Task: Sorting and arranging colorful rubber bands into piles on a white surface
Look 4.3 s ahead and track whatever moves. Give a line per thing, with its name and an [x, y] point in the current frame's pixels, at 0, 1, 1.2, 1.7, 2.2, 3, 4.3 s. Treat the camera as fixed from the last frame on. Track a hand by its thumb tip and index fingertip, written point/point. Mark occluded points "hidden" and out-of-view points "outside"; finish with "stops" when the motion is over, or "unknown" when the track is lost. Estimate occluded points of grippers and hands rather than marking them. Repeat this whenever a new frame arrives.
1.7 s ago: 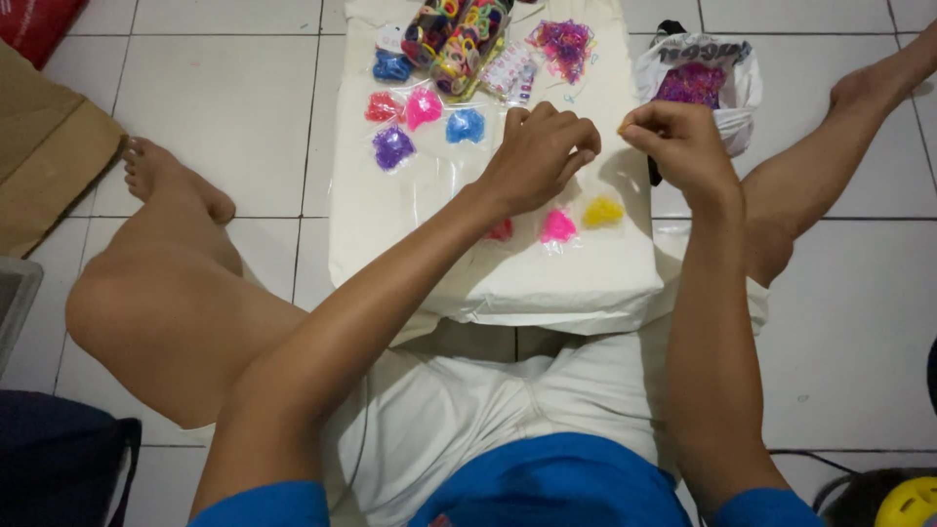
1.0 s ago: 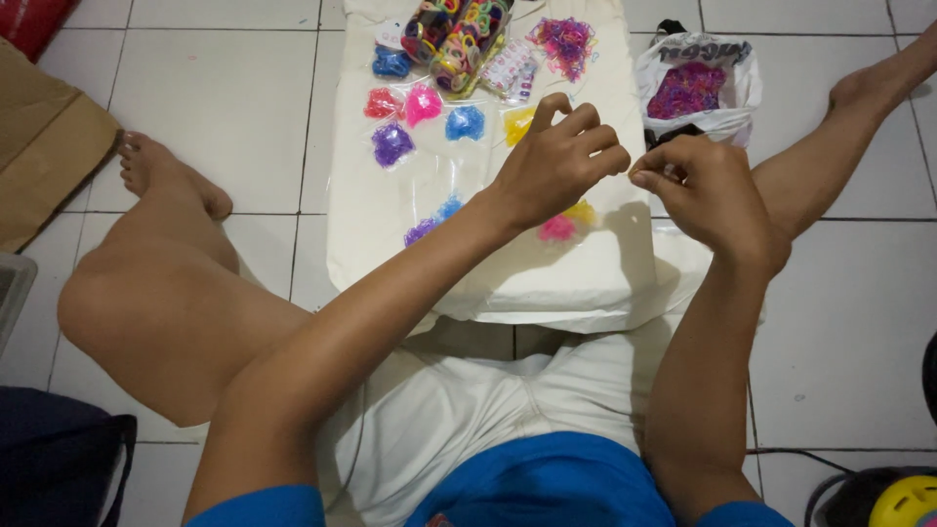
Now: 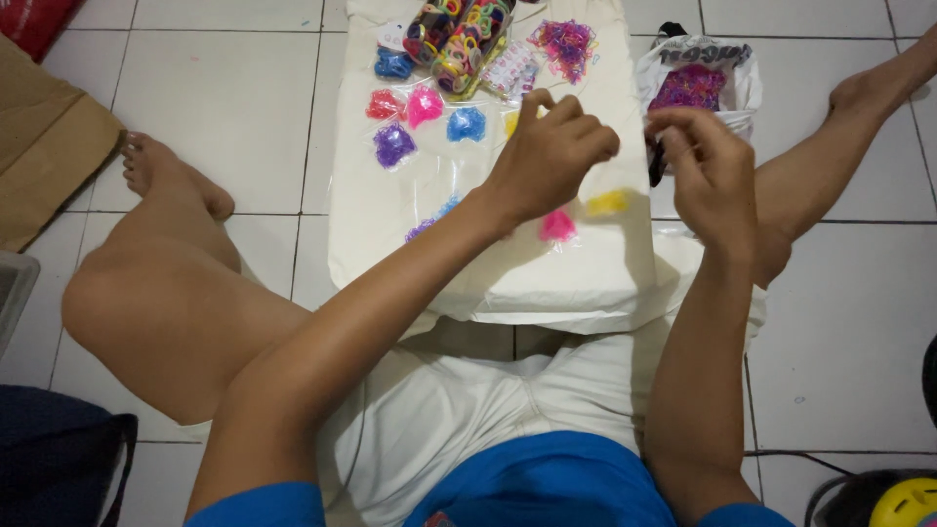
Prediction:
left hand: [607, 141]/[606, 151] [567, 168]/[566, 165] [568, 168]/[565, 166] [582, 187]/[581, 179] [582, 183]/[577, 177] [589, 188]/[577, 183] [570, 176]/[571, 171]
right hand: [673, 130]/[651, 117] [575, 197]/[599, 144] [578, 198]/[599, 147] [580, 192]/[596, 141] stops

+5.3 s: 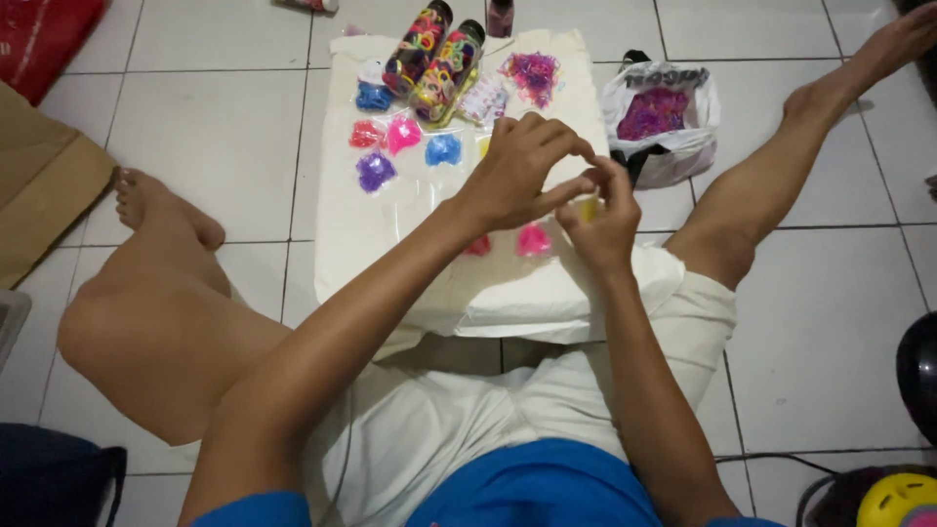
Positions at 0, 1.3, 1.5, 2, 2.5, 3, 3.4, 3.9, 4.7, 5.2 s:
small clear bag of yellow rubber bands: [589, 209] [596, 178] [593, 173] [589, 170] [594, 206] [589, 220] [586, 232] [584, 237] [600, 219] [590, 221]
left hand: [589, 185]/[586, 157] [572, 144]/[567, 139] [570, 137]/[563, 135] [570, 130]/[559, 129] [603, 178]/[586, 175] [604, 231]/[594, 227] [589, 248]/[590, 226] [597, 230]/[596, 210] [503, 211]/[506, 178] [453, 236]/[445, 197]
right hand: [564, 203]/[594, 158] [609, 191]/[620, 173] [601, 191]/[598, 192] [600, 194]/[610, 175] [557, 215]/[590, 184] [565, 214]/[594, 186] [557, 217]/[581, 186] [559, 216]/[581, 188] [571, 218]/[608, 183] [561, 201]/[606, 178]

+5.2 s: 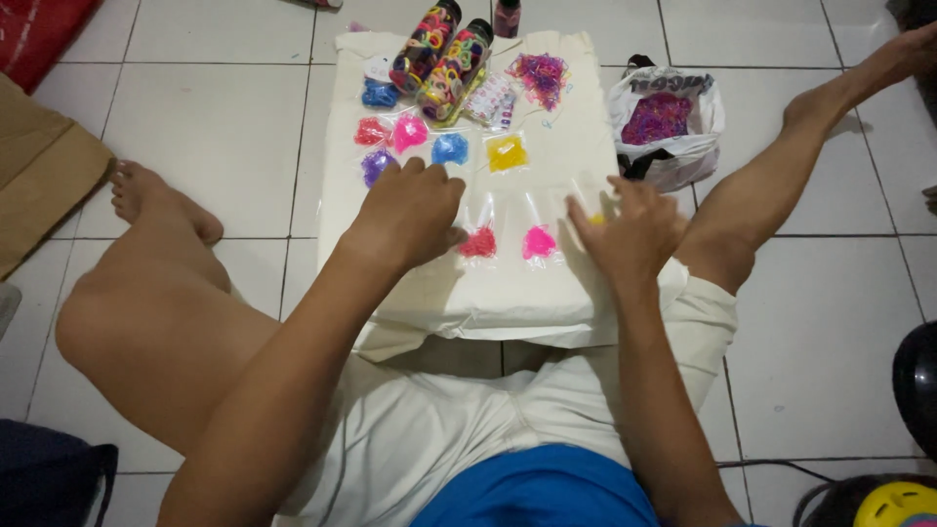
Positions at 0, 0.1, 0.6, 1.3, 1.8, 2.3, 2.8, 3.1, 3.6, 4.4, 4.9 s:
left hand: [458, 237]/[451, 198] [450, 245]/[433, 208] [447, 233]/[426, 196] [448, 229]/[430, 196] [458, 230]/[442, 200] [439, 217]/[419, 188] [415, 188]/[429, 181] [420, 186]/[438, 170] [432, 187]/[439, 178] [418, 190]/[428, 185] [434, 196]/[435, 193]
right hand: [567, 205]/[612, 183] [591, 167]/[611, 149] [576, 90]/[576, 92] [572, 98]/[567, 101] [567, 120]/[560, 117] [554, 117]/[550, 115] [562, 115]/[552, 117] [556, 120]/[556, 126] [558, 132]/[553, 140] [554, 134]/[555, 145] [549, 142]/[554, 141]

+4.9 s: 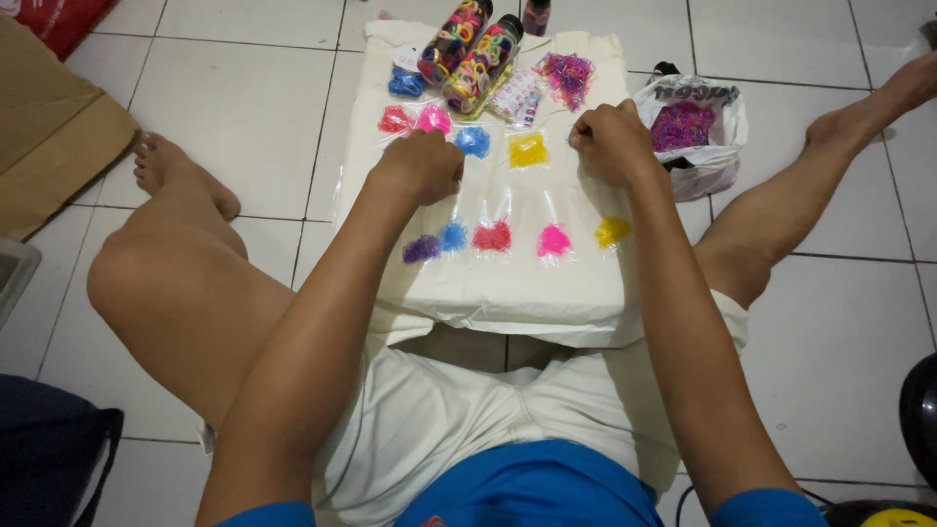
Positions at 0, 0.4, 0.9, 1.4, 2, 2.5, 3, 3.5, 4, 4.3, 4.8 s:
small clear bag of blue rubber bands: [452, 234] [465, 210] [463, 205] [467, 198] [445, 224] stops
left hand: [453, 188]/[455, 185] [479, 166]/[476, 164] [479, 157]/[484, 157] [470, 152]/[482, 160] [423, 170]/[431, 173] [445, 184]/[436, 178] [435, 181]/[436, 182] [429, 181]/[433, 185] [445, 191]/[439, 176] [442, 187]/[438, 176] [437, 184]/[438, 176]
right hand: [572, 142]/[576, 142] [530, 140]/[531, 134] [502, 162]/[502, 169] [503, 164]/[504, 165] [592, 112]/[585, 106] [571, 93]/[590, 117] [578, 96]/[583, 105] [590, 121]/[585, 114] [593, 132]/[593, 112] [595, 126]/[596, 111] [608, 123]/[597, 107]

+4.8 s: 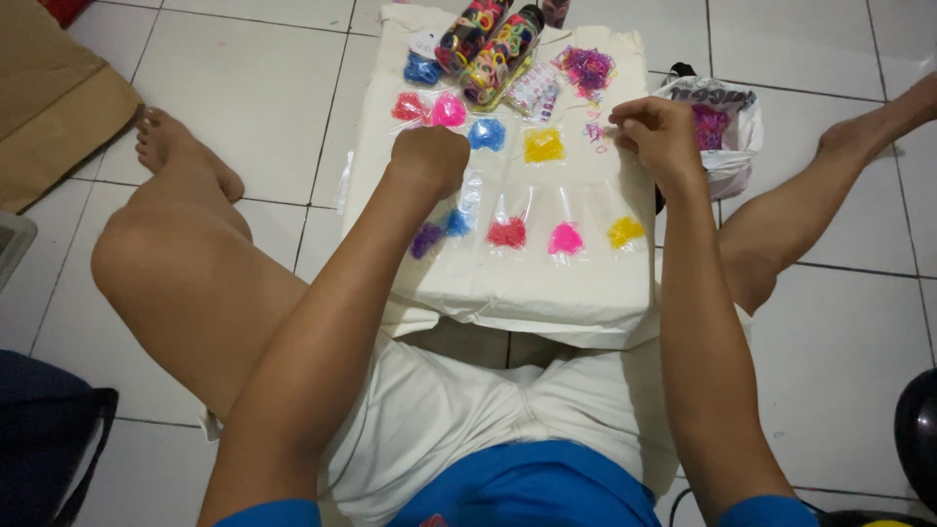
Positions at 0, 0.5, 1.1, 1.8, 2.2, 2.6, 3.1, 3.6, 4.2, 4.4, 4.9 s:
small clear bag of purple rubber bands: [425, 239] [425, 239] [424, 239] [432, 236] [492, 219] [482, 219] [499, 219] [493, 222] stops
left hand: [446, 177]/[447, 169] [441, 173]/[445, 166] [421, 198]/[401, 169] [403, 179]/[400, 184] [487, 187]/[488, 180] [516, 186]/[508, 181] [507, 185]/[502, 180] [502, 185]/[500, 180] [491, 177]/[498, 178] stops
right hand: [623, 123]/[613, 106] [612, 135]/[613, 131] [618, 131]/[613, 136] [620, 129]/[616, 132] [520, 178]/[520, 176] [531, 187]/[535, 187] [640, 152]/[630, 137] [603, 150]/[604, 139] [614, 126]/[605, 133] [611, 126]/[607, 127] [607, 134]/[606, 130]

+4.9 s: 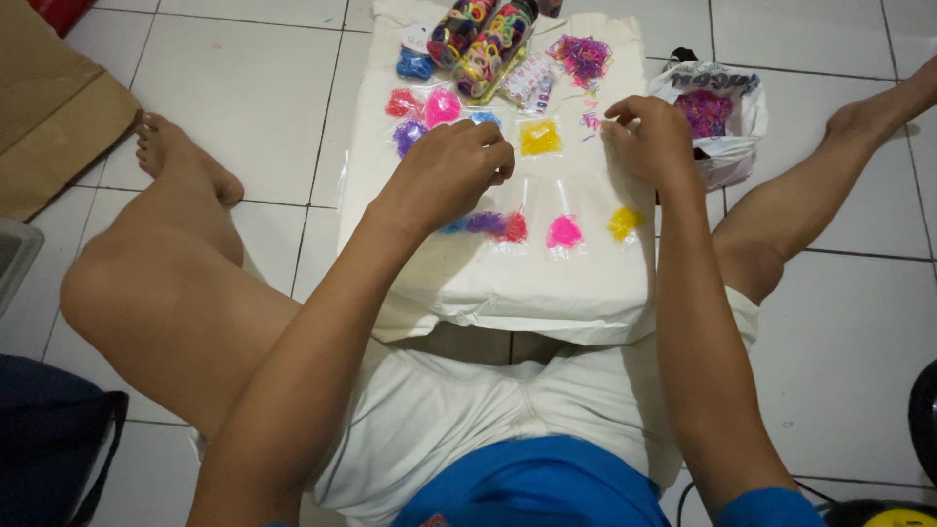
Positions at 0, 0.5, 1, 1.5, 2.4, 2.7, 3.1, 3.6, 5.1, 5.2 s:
small clear bag of purple rubber bands: [485, 221] [480, 221] [477, 222] [479, 223] [462, 216] [407, 213] [393, 222] stops
left hand: [486, 170]/[494, 173] [482, 169]/[493, 172] [482, 170]/[493, 174] [480, 171]/[492, 175] [451, 159]/[464, 158] [377, 156]/[377, 167] [477, 162]/[487, 144] [512, 177]/[508, 175] [509, 158]/[515, 166] [507, 159]/[515, 167]
right hand: [607, 124]/[607, 119] [605, 116]/[605, 120] [610, 110]/[609, 105] [607, 118]/[603, 116] [606, 132]/[611, 133] [610, 134]/[611, 139] [605, 137]/[611, 134] [603, 136]/[605, 132] [595, 118]/[595, 122] [599, 120]/[600, 129]

